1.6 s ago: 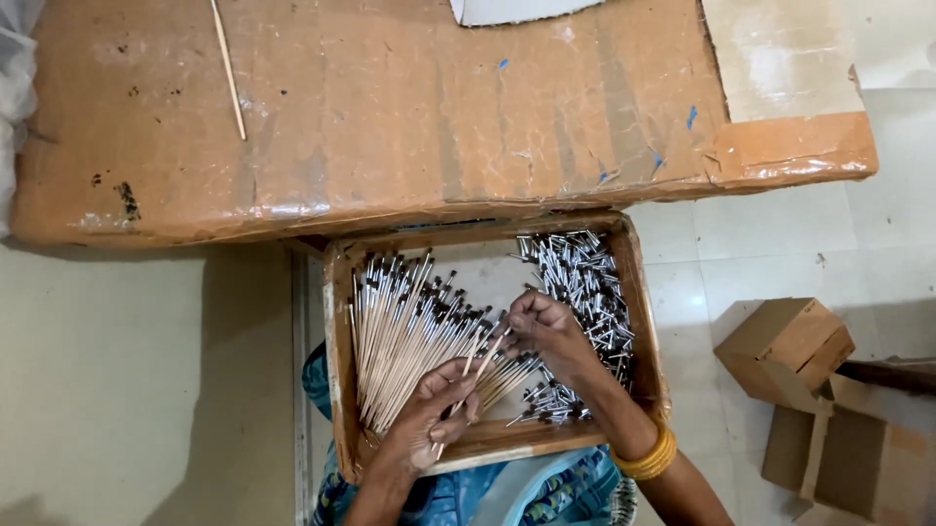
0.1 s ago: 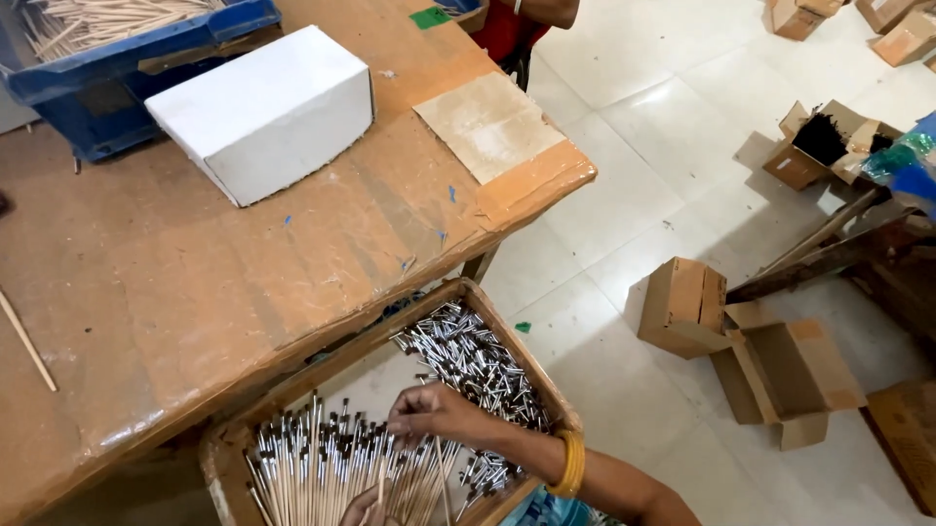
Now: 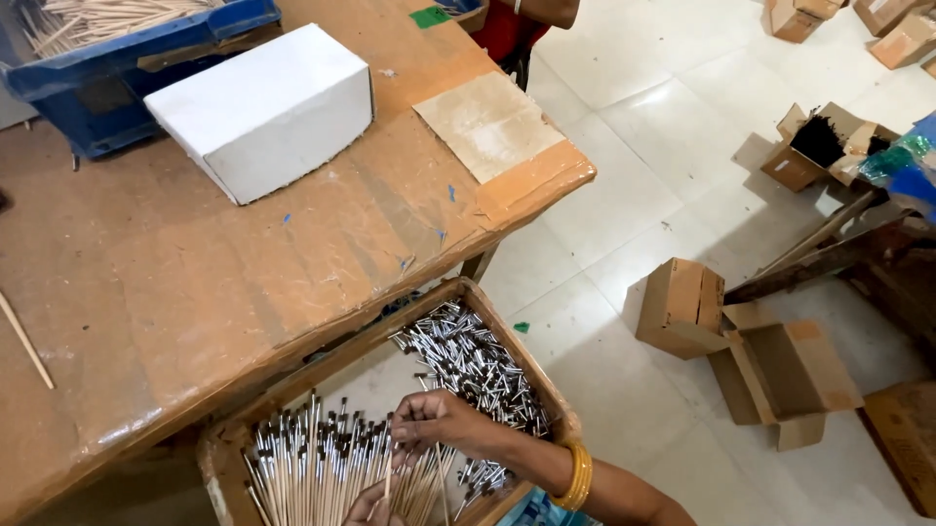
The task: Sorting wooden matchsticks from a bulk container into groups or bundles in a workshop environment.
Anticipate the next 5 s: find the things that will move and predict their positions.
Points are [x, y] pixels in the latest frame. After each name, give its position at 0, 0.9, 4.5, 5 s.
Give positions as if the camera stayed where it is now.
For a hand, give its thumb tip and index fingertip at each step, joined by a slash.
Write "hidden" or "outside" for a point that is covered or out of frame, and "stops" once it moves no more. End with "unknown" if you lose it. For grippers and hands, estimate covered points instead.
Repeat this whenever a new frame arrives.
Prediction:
brown rectangular tray: [388, 431] [388, 431] [419, 388] [409, 394]
thin wooden stick with metal tip: [388, 476] [401, 460] hidden hidden
right hand: [399, 428]/[396, 432] [403, 442]/[402, 445] [473, 375]/[500, 337] [479, 376]/[504, 330]

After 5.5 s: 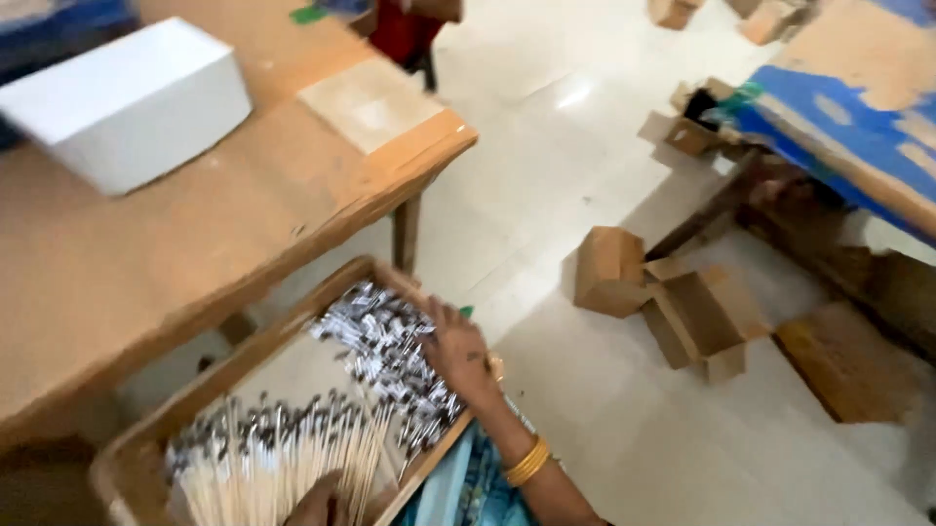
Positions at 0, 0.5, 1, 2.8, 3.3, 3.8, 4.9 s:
brown rectangular tray: [307, 416] [337, 417] [333, 420] hidden hidden [335, 396] [335, 396]
pile of dark-tipped wooden sticks: [308, 447] [266, 483] [240, 484] hidden hidden [234, 423] [234, 423]
large bundle of plain wooden sticks: hidden hidden hidden [23, 16] outside outside [197, 159]
right hand: [419, 339]/[434, 298] [413, 338]/[423, 295] [409, 341]/[420, 297] [55, 41]/[39, 27] outside outside [186, 186]/[186, 146]

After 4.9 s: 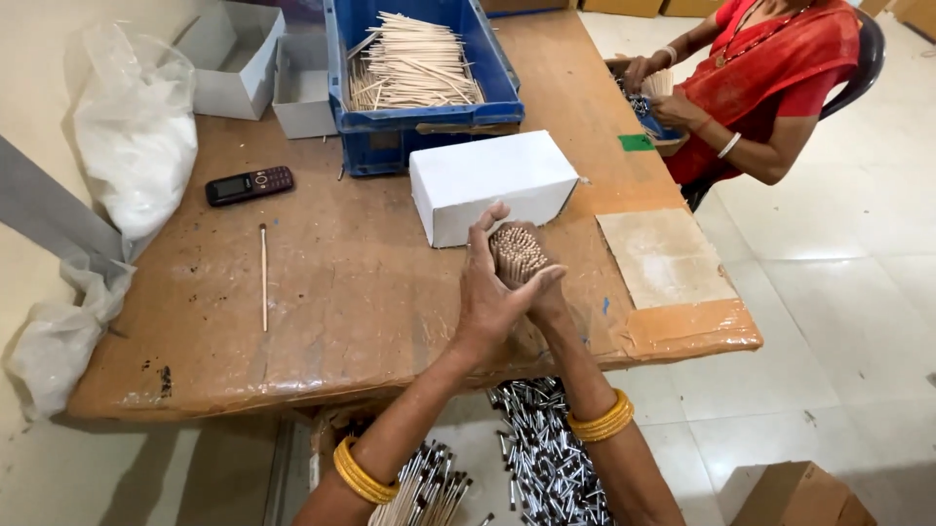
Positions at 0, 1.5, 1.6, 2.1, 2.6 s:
brown rectangular tray: [461, 468] [461, 468] [461, 468] [479, 491] [517, 485]
large bundle of plain wooden sticks: [518, 256] [515, 445] [506, 467] [424, 516] outside
left hand: [559, 268]/[493, 202] [532, 485]/[538, 431] outside/[540, 469] [448, 517]/[451, 507] outside
right hand: [489, 264]/[504, 232] [525, 519]/[503, 458] outside/[498, 502] outside outside

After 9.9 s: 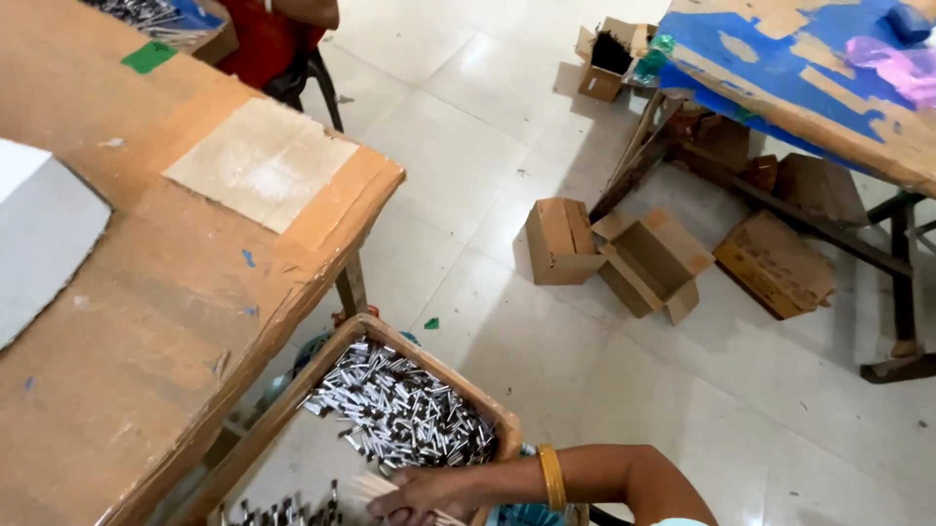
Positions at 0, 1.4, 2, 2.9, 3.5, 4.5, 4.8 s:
small bundle of plain wooden sticks: [398, 497] [426, 468] outside [430, 461] [448, 504] [425, 467] [420, 474]
right hand: [376, 503]/[390, 517] [406, 460]/[409, 477] outside [405, 481]/[412, 490] [419, 495]/[414, 496] [406, 461]/[413, 475] [396, 484]/[399, 488]

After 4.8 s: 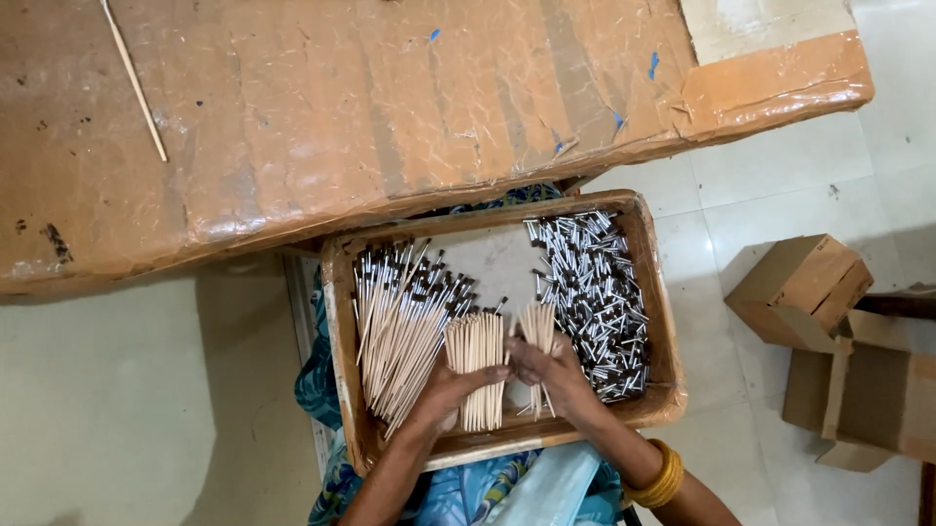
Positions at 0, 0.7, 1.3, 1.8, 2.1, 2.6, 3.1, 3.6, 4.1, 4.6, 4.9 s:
small bundle of plain wooden sticks: [538, 355] [553, 354] [540, 414] [558, 346] [530, 420] [550, 358] [551, 357] [531, 415] [532, 411] [536, 412] [541, 364]
left hand: [503, 373]/[460, 339] [506, 375]/[461, 341] [496, 370]/[490, 349] [504, 373]/[479, 352] [498, 371]/[493, 355] [504, 371]/[472, 348] [507, 374]/[469, 345] [502, 370]/[482, 345] [498, 371]/[489, 349] [491, 368]/[472, 342] [507, 381]/[456, 350]
right hand: [516, 344]/[512, 347] [535, 345]/[526, 353] [511, 406]/[515, 381] [541, 348]/[529, 351] [522, 415]/[501, 396] [521, 353]/[519, 348] [526, 348]/[524, 355] [519, 415]/[509, 383] [531, 430]/[504, 391] [520, 405]/[516, 386] [509, 361]/[523, 347]

